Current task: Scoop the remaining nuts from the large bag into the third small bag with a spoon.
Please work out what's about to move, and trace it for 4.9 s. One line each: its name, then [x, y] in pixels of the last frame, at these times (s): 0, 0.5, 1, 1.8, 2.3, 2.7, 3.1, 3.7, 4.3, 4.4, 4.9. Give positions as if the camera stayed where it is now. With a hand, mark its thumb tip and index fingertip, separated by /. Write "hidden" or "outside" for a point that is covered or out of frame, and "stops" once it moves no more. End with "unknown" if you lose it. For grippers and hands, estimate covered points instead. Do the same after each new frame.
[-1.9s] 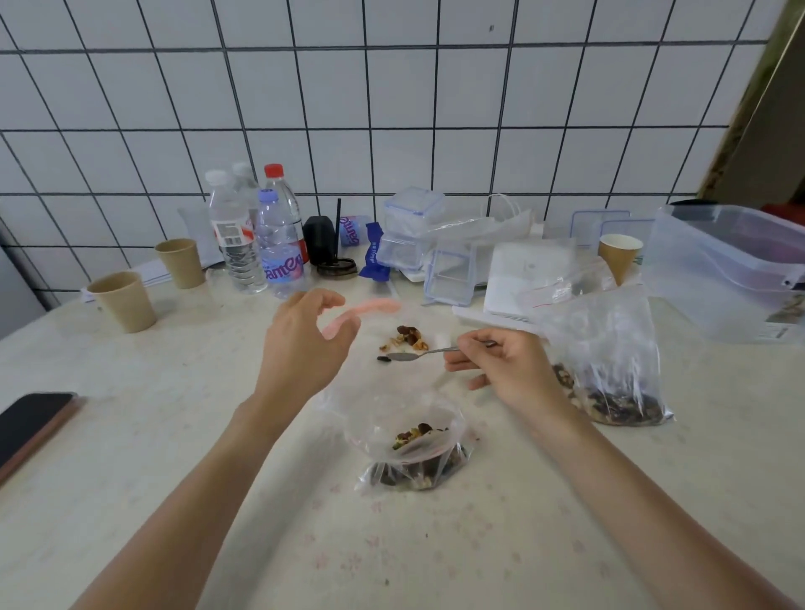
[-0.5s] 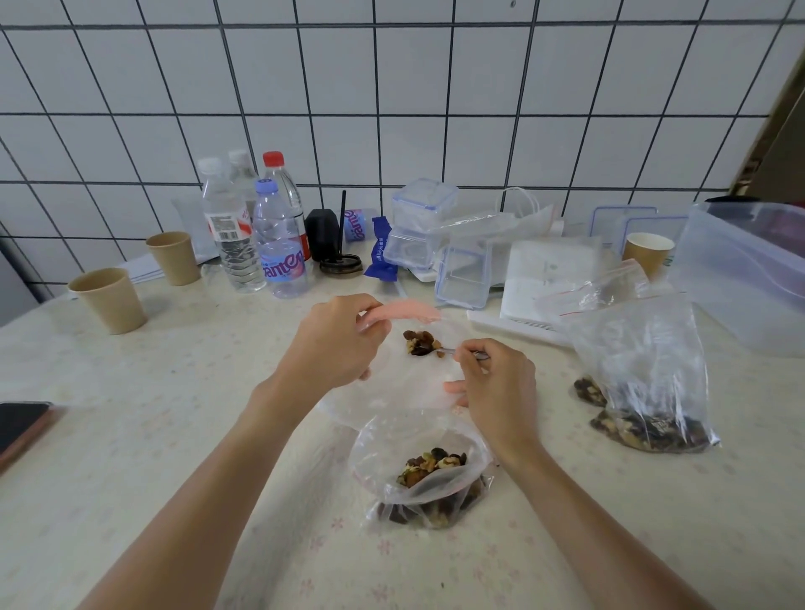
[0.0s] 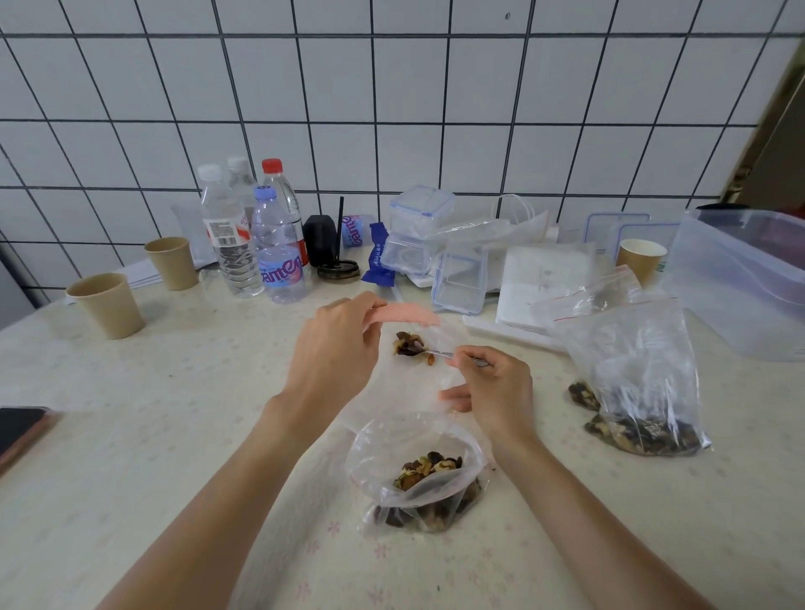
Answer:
metal spoon: [443, 355] [458, 360] [500, 399] [504, 438] [446, 360] [421, 369] [443, 359] [441, 356] [438, 359] [437, 359] [462, 365]
large plastic bag with orange zip strip: [396, 362] [399, 362] [384, 356] [384, 356] [384, 356] [390, 362] [388, 362] [392, 366] [402, 367] [401, 367] [370, 391]
left hand: [378, 316]/[382, 302] [384, 311]/[371, 282] [396, 372]/[382, 385] [390, 396]/[382, 411] [357, 349]/[307, 312] [378, 356]/[345, 359] [367, 340]/[352, 342] [373, 338]/[368, 336] [370, 338]/[378, 340] [374, 335]/[374, 334] [393, 331]/[362, 278]
right hand: [461, 354]/[454, 350] [483, 360]/[476, 357] [549, 392]/[540, 389] [551, 432]/[542, 439] [474, 344]/[464, 353] [438, 357]/[435, 369] [460, 350]/[454, 361] [452, 355]/[445, 355] [454, 357]/[448, 357] [459, 357]/[453, 357] [495, 364]/[488, 365]

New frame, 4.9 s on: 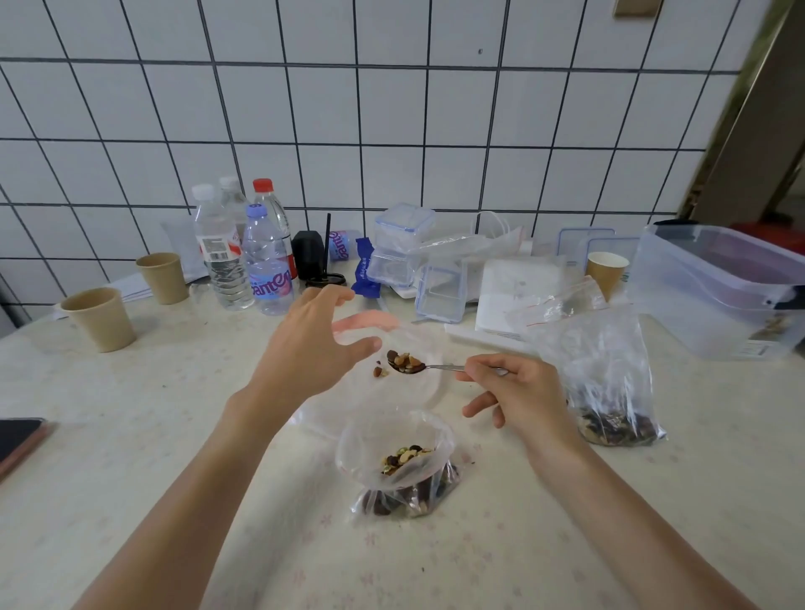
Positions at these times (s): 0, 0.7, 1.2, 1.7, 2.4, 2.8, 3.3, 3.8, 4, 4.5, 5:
metal spoon: [443, 367] [471, 446] [481, 452] [440, 369] [418, 360] [415, 367] [415, 373] [417, 377] stops
large plastic bag with orange zip strip: [381, 369] [381, 369] [381, 369] [381, 369] [362, 374] [368, 377] [373, 372] stops
left hand: [379, 337]/[350, 289] [373, 413]/[374, 443] [363, 409]/[367, 430] [340, 365]/[343, 368] [370, 367]/[334, 354] [353, 352]/[345, 361] [362, 337]/[362, 347] [362, 339]/[361, 346] [362, 344]/[360, 345] [350, 348]/[353, 345] [359, 353]/[362, 351]
right hand: [472, 365]/[466, 367] [496, 438]/[493, 443] [506, 458]/[502, 453] [473, 364]/[468, 363] [427, 360]/[426, 358] [426, 366]/[422, 370] [432, 375]/[422, 382] [437, 377]/[431, 378] [443, 374]/[437, 377] stops

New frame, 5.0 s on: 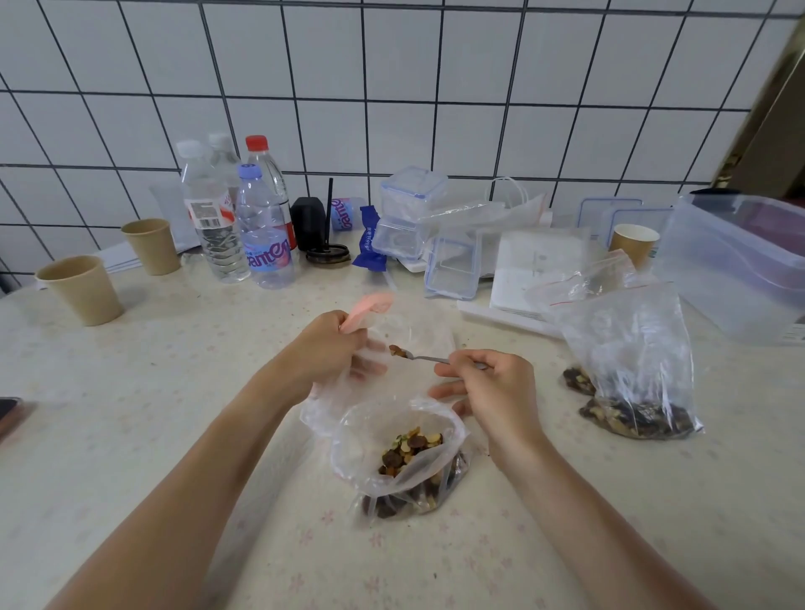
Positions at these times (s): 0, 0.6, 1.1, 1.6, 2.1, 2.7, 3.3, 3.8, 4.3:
metal spoon: [435, 360] [434, 347] [428, 351] [433, 352] [428, 352] [445, 332] [526, 428] [480, 564] [477, 364]
left hand: [363, 331]/[367, 330] [380, 334]/[357, 338] [370, 354]/[373, 350] [376, 340]/[380, 343] [360, 331]/[366, 326] [373, 332]/[365, 315] [344, 335]/[336, 337] [353, 414]/[364, 446] [359, 388]/[372, 413]
right hand: [457, 355]/[449, 358] [449, 345]/[441, 351] [445, 351]/[433, 359] [449, 351]/[438, 358] [447, 351]/[442, 354] [468, 335]/[461, 335] [545, 386]/[535, 387] [512, 488]/[489, 487] [511, 337]/[501, 340]

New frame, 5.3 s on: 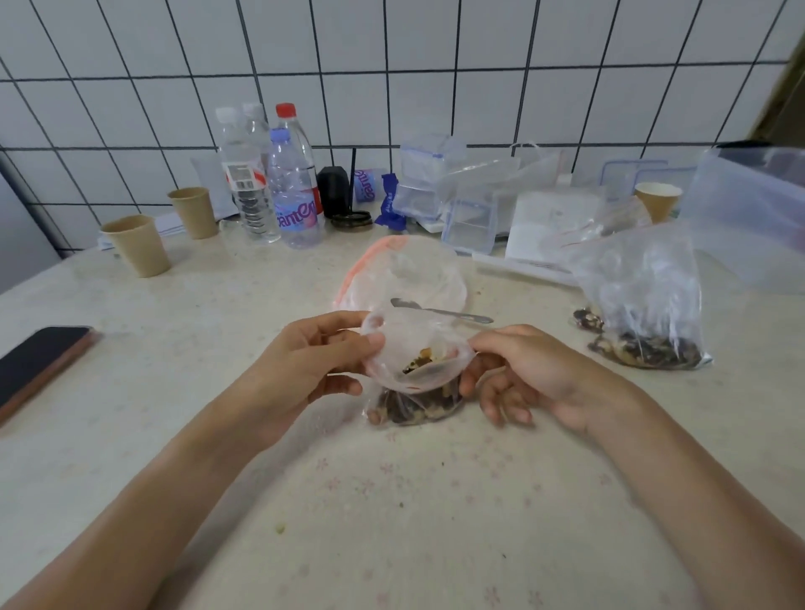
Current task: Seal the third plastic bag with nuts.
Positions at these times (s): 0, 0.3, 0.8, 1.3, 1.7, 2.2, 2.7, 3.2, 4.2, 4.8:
small zip bag of nuts: [418, 371] [404, 377] [416, 368] [414, 368] [414, 367] [406, 371] [409, 365] [402, 365] [427, 366] [425, 349]
left hand: [379, 341]/[388, 324] [367, 352]/[373, 331] [382, 326]/[382, 342] [372, 331]/[367, 332] [365, 308]/[369, 350] [374, 330]/[381, 319] [360, 300]/[387, 320] [363, 317]/[351, 322] [389, 301]/[380, 316] [373, 256]/[368, 276]
right hand: [462, 345]/[454, 371] [435, 361]/[437, 372] [464, 333]/[468, 353] [462, 326]/[462, 329] [456, 315]/[458, 342] [450, 334]/[459, 324] [466, 306]/[438, 331] [453, 317]/[460, 323] [464, 303]/[481, 313] [474, 275]/[493, 268]

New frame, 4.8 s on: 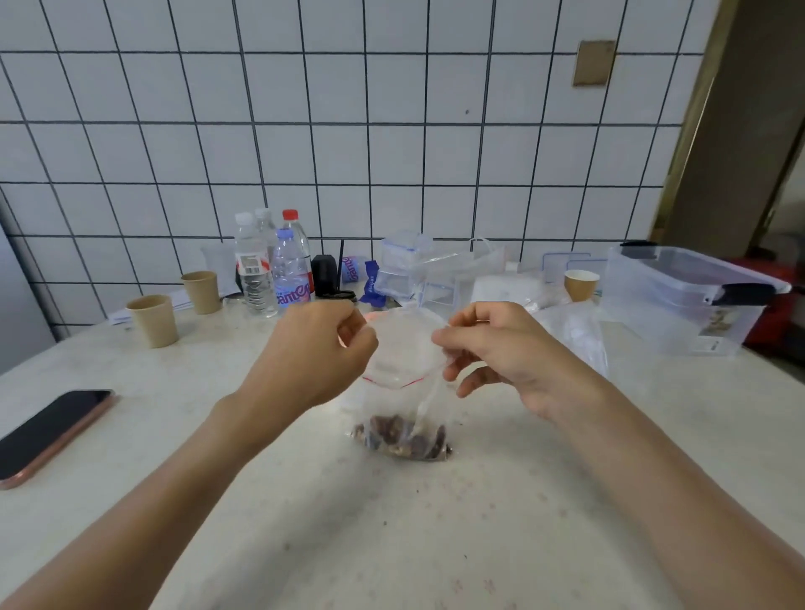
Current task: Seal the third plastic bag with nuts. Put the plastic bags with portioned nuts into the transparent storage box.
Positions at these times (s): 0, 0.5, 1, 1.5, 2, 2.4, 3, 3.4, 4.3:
small zip bag of nuts: [402, 392] [411, 415] [412, 377] [427, 409] [435, 422] [431, 424] [440, 429] [500, 390] [574, 375]
left hand: [366, 327]/[362, 341] [354, 380]/[396, 353] [385, 330]/[363, 308] [397, 358]/[373, 340] [389, 359]/[398, 345] [401, 355]/[377, 332] [399, 447]/[384, 398] [454, 386]/[468, 397] [464, 337]/[479, 350]
right hand: [434, 339]/[447, 335] [422, 418]/[408, 362] [441, 338]/[455, 321] [468, 350]/[480, 335] [490, 339]/[504, 324] [481, 355]/[504, 356] [473, 440]/[495, 389] [525, 393]/[507, 414] outside

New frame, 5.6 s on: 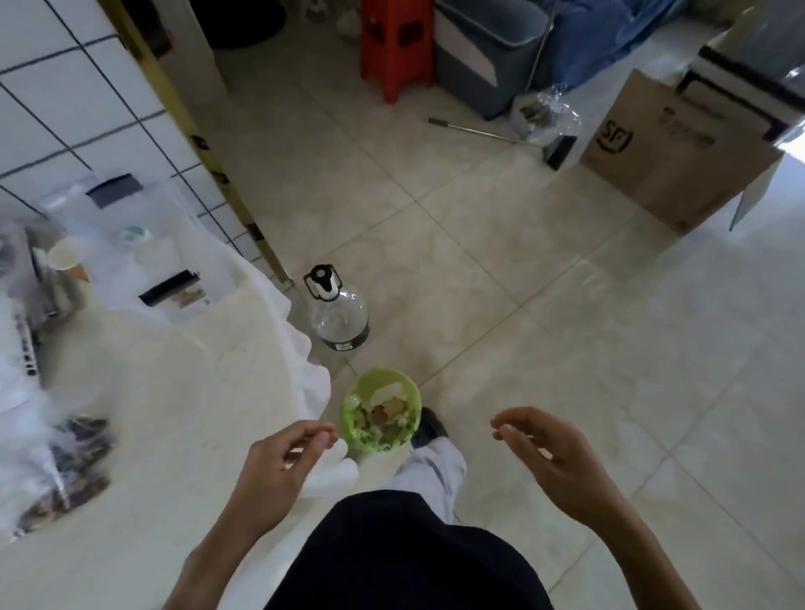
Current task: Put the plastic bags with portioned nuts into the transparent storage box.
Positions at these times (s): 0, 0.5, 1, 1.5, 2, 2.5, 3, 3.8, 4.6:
transparent storage box with black latches: [141, 249] [141, 249] [141, 249] [158, 245] [275, 295] [407, 498] outside [130, 497] [117, 379]
left hand: [325, 438]/[339, 433] [287, 351]/[298, 344] [215, 331]/[215, 324] [269, 311]/[260, 308] [391, 369]/[379, 367] [568, 576]/[548, 567] outside outside outside
right hand: [506, 430]/[493, 425] [395, 230]/[388, 239] [223, 222]/[221, 227] [206, 240]/[202, 242] [284, 252]/[282, 258] [378, 450]/[384, 445] outside/[276, 572] [178, 438]/[199, 447] [176, 357]/[178, 367]

